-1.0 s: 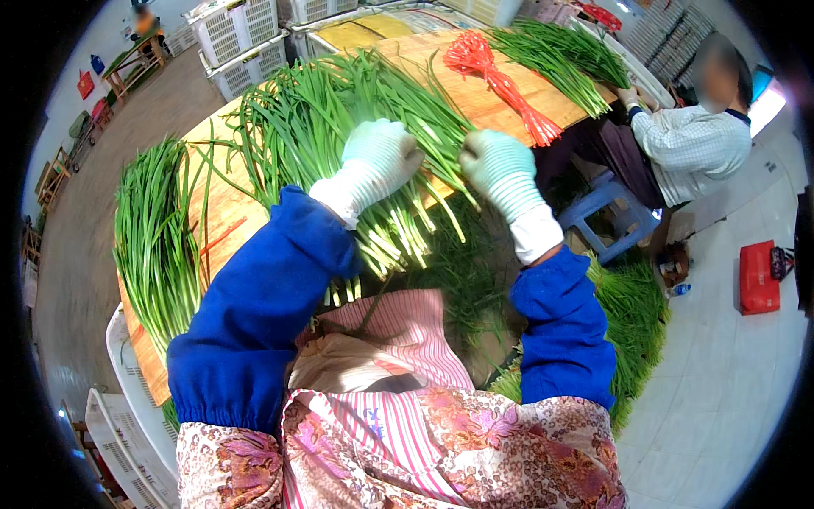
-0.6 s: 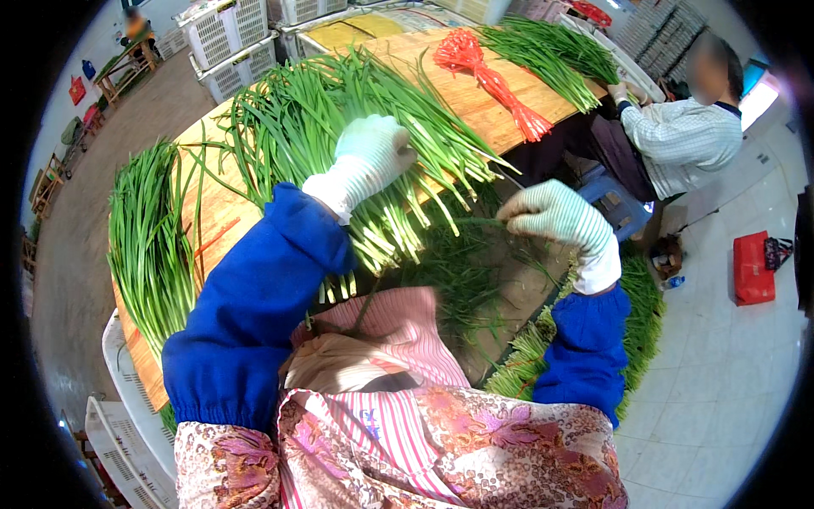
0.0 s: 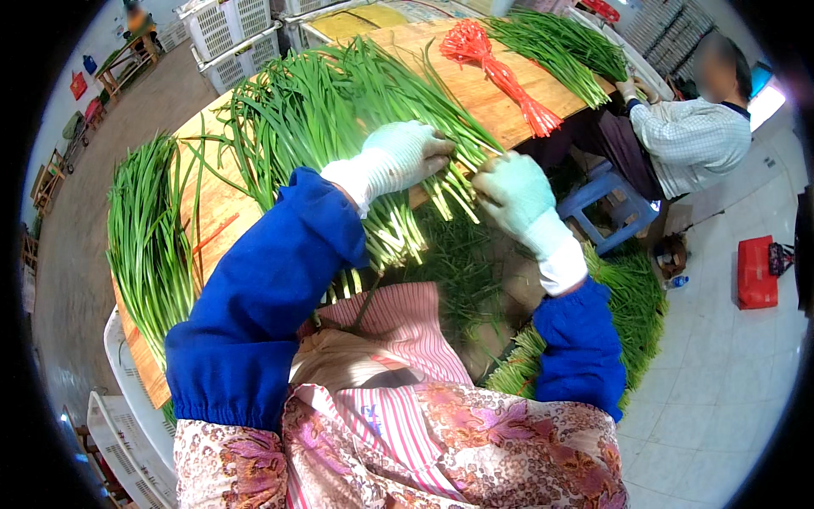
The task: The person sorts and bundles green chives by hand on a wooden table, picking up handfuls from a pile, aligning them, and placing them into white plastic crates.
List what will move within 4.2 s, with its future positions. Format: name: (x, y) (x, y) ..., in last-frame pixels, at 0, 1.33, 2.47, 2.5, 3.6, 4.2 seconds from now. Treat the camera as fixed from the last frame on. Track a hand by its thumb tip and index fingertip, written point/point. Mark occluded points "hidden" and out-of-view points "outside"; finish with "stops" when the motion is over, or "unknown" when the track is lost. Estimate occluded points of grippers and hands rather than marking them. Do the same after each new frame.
large bunch of green chives: (346, 130) (349, 128) (350, 129) (347, 130) (386, 190) (348, 133)
left hand: (439, 163)/(446, 150) (437, 164)/(439, 153) (442, 151)/(456, 128) (444, 144)/(455, 117) (399, 188)/(399, 166) (309, 138)/(290, 130)
right hand: (478, 195)/(485, 193) (455, 143)/(468, 136) (518, 291)/(520, 280) (511, 303)/(514, 287) (395, 181)/(399, 155) (376, 116)/(388, 93)

